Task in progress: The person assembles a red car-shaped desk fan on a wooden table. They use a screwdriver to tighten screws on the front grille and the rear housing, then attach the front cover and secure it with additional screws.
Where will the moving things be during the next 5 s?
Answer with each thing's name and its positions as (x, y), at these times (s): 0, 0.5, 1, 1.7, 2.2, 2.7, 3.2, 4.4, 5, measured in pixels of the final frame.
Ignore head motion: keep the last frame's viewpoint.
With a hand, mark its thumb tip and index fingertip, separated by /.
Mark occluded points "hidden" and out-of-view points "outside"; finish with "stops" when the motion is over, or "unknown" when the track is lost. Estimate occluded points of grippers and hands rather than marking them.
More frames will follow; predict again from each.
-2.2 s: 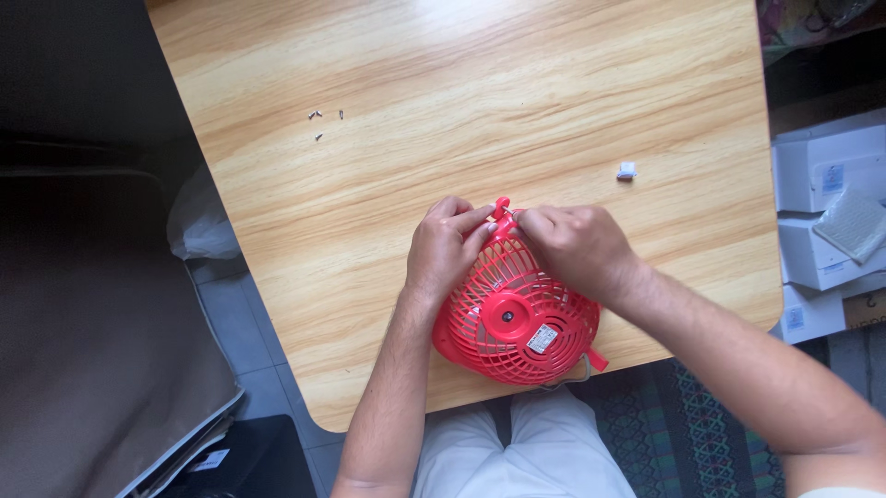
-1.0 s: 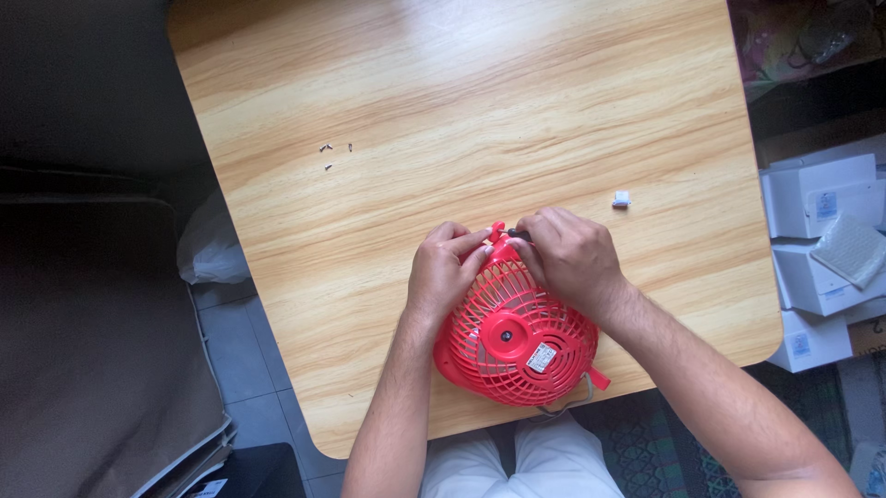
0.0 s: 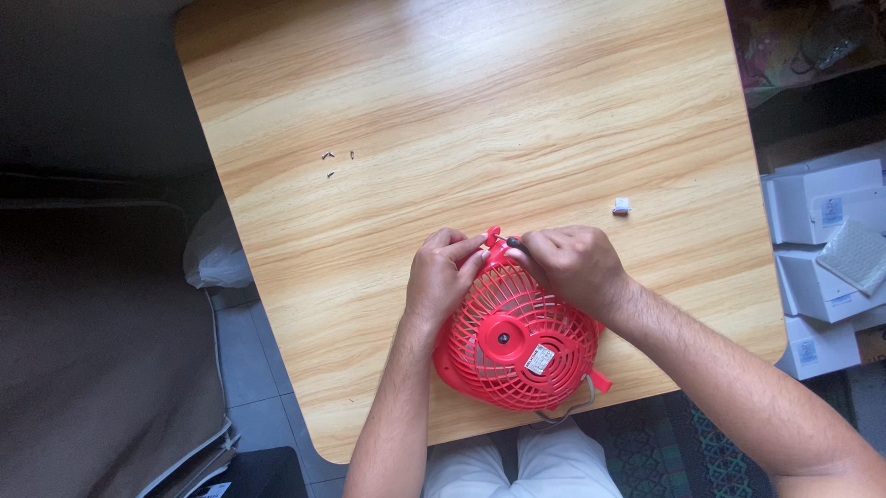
red car-shaped desk fan: (514, 331) (514, 333) (515, 330) (509, 320) (509, 320) (508, 323) (522, 291) (531, 278) (535, 254)
small black-handled screwdriver: (515, 242) (520, 242) (525, 243) (482, 187) (379, 139) (379, 155) (492, 150) (502, 235) (498, 227)
small metal screw: (352, 154) (352, 154) (352, 154) (352, 154) (352, 154) (351, 164) (456, 160) (458, 248) (457, 241)
left hand: (487, 253)/(484, 236) (489, 256)/(489, 236) (493, 254)/(493, 233) (411, 264)/(401, 234) (372, 302)/(364, 278) (449, 297)/(436, 264) (474, 237)/(468, 215) (458, 263)/(457, 242) (447, 226)/(454, 206)
right hand: (509, 256)/(537, 255) (510, 267)/(508, 250) (529, 252)/(532, 242) (463, 189)/(463, 192) (372, 148)/(367, 144) (370, 157)/(368, 152) (474, 158)/(478, 154) (482, 242)/(484, 231) (485, 233)/(482, 223)

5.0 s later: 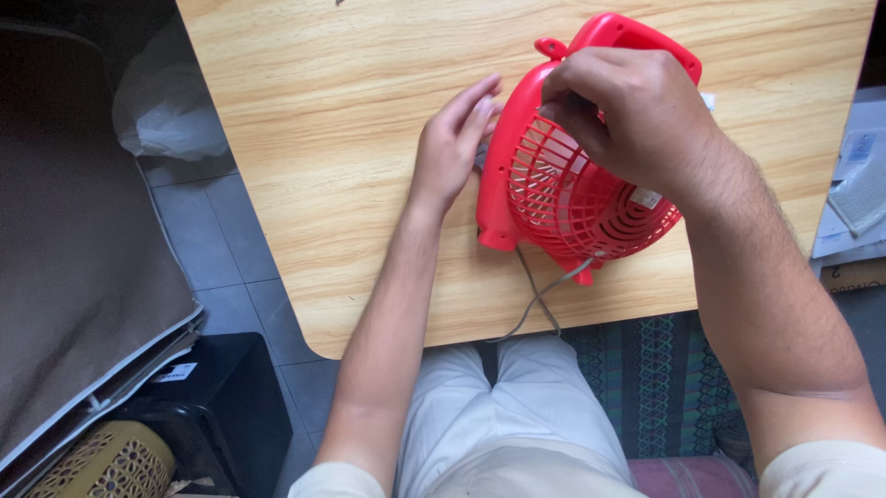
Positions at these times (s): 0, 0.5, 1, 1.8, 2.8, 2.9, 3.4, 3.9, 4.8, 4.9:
small black-handled screwdriver: (579, 105) (566, 102) (618, 52) (562, 64) (586, 27) (602, 25) (622, 64) (578, 78) (568, 84) (567, 85)
left hand: (485, 102)/(495, 78) (488, 187)/(477, 143) (489, 159)/(477, 118) (517, 110)/(516, 66) (513, 110)/(514, 66) (511, 109)/(512, 68) (520, 109)/(524, 61) (521, 109)/(525, 62) (522, 111)/(522, 64) (519, 114)/(519, 67)
right hand: (556, 112)/(560, 96) (544, 112)/(553, 98) (588, 66)/(598, 58) (548, 87)/(565, 71) (569, 42)/(568, 35) (582, 32)/(579, 29) (597, 76)/(604, 60) (558, 94)/(574, 73) (568, 102)/(577, 75) (567, 96)/(581, 76)

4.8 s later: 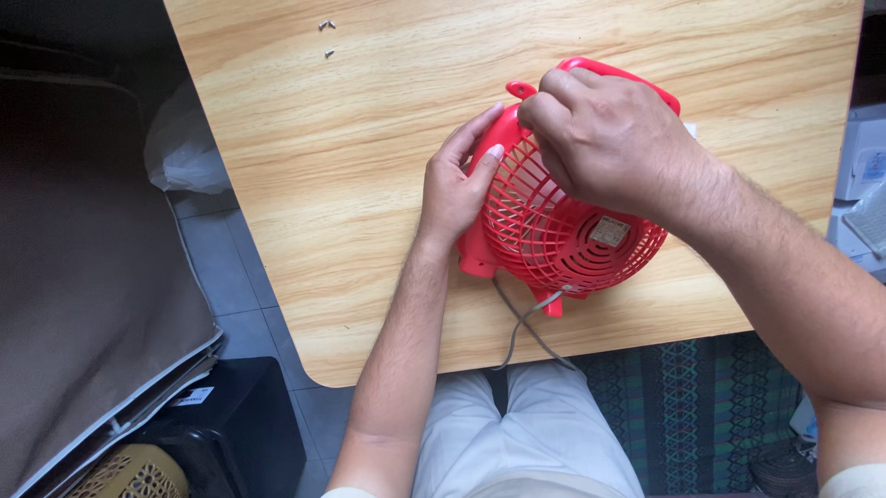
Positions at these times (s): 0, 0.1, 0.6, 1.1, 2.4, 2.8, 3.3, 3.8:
red car-shaped desk fan: (570, 187) (570, 185) (571, 187) (565, 200) (679, 267) (672, 269) (670, 265) (676, 270)
small black-handled screwdriver: (533, 125) (532, 126) (535, 130) (542, 161) (714, 237) (712, 237) (705, 240) (732, 246)
left hand: (500, 148)/(498, 104) (498, 150)/(496, 107) (499, 157)/(495, 115) (493, 179)/(481, 141) (633, 286)/(626, 215) (635, 291)/(601, 210) (631, 288)/(610, 210) (636, 294)/(610, 222)
right hand: (534, 142)/(540, 117) (533, 136)/(544, 117) (548, 143)/(534, 114) (557, 174)/(573, 162) (714, 243)/(731, 232) (715, 248)/(720, 216) (712, 251)/(721, 239) (721, 262)/(735, 234)

